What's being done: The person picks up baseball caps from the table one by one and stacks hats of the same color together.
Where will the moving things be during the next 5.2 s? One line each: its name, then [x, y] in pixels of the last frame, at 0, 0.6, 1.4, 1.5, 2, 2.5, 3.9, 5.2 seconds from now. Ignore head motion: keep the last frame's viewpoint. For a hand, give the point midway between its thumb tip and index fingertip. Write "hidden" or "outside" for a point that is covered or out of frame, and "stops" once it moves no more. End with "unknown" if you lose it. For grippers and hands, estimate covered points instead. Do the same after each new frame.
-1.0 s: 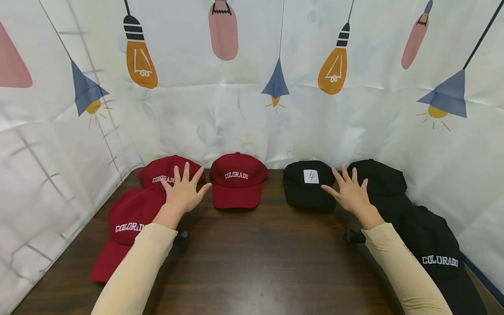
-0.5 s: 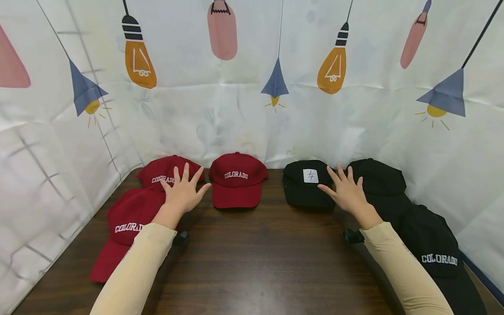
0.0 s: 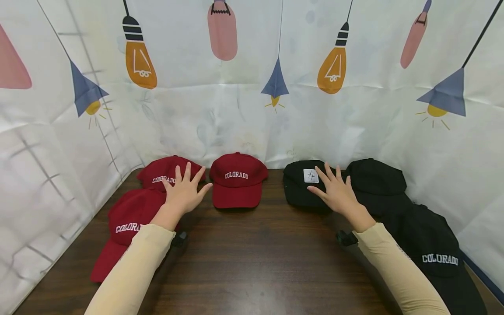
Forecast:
right hand: [306, 179] [286, 183] [259, 183] [257, 183] [254, 181] [255, 186] stops

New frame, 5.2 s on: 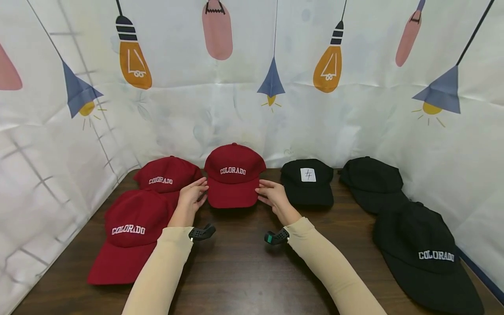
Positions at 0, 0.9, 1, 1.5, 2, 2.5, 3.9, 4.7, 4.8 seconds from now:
red Colorado baseball cap: [234, 176] [236, 178] [236, 179] [235, 181] [236, 188] [236, 194] [230, 215] [228, 221] [228, 223]
left hand: [197, 183] [198, 184] [198, 185] [196, 185] [198, 191] [196, 197] [191, 218] [189, 224] [189, 225]
right hand: [250, 186] [254, 189] [254, 189] [253, 194] [255, 200] [256, 205] [252, 221] [251, 227] [251, 228]

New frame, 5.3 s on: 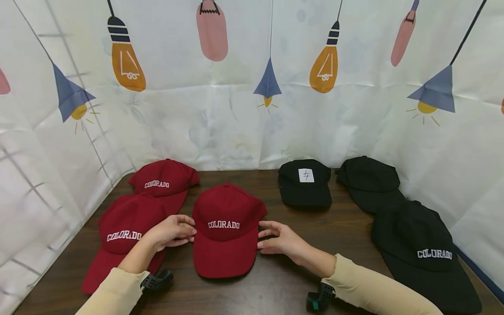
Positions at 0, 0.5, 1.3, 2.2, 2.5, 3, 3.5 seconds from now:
left hand: [186, 231] [186, 232] [185, 235] [172, 219] [162, 211] [131, 200] [103, 204]
right hand: [251, 236] [252, 238] [255, 237] [242, 235] [232, 236] [211, 244] [184, 253]

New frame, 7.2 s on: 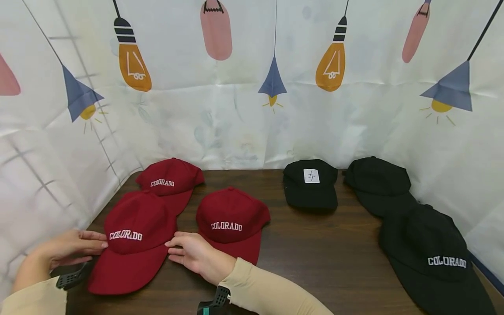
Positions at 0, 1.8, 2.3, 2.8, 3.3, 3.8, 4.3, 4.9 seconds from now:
red Colorado baseball cap: [131, 242] [149, 214] [164, 202] [180, 192] [198, 184] [209, 179] [219, 175] [224, 177]
left hand: [93, 245] [108, 213] [121, 202] [135, 193] [151, 188] [164, 182] [175, 179] [183, 183]
right hand: [158, 242] [183, 214] [197, 201] [213, 191] [227, 186] [238, 183] [247, 180] [251, 181]

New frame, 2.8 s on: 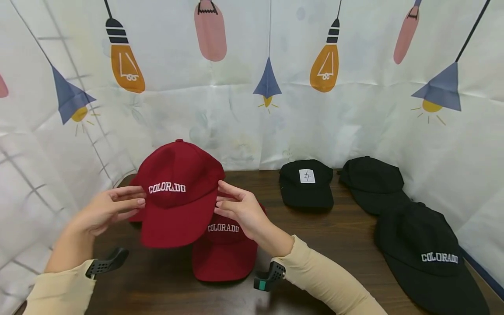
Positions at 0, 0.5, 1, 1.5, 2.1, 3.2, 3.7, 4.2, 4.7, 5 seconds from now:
red Colorado baseball cap: [176, 194] [193, 186] [205, 180] [216, 177] [221, 178] [226, 180] [228, 184] [228, 189] [228, 192] [227, 195]
left hand: [130, 196] [146, 190] [159, 185] [170, 181] [179, 185] [183, 188] [185, 191] [185, 195] [184, 198] [185, 202]
right hand: [210, 193] [224, 188] [234, 184] [243, 181] [247, 182] [251, 194] [253, 200] [252, 207] [253, 210] [253, 212]

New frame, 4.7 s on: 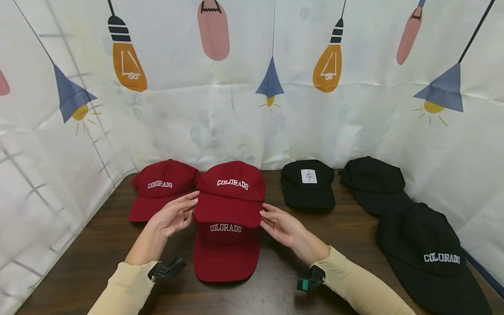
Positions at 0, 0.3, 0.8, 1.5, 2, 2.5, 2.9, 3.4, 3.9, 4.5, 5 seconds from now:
red Colorado baseball cap: [231, 192] [230, 194] [229, 200] [229, 208] [228, 211] [228, 215] [228, 218] [228, 220] [227, 223] stops
left hand: [187, 198] [187, 202] [186, 207] [186, 214] [186, 217] [188, 221] [189, 225] [190, 227] [192, 228] [188, 232] [188, 234]
right hand: [255, 209] [256, 212] [254, 215] [254, 222] [252, 225] [252, 229] [252, 230] [253, 226] [253, 231] [250, 235] [250, 236]

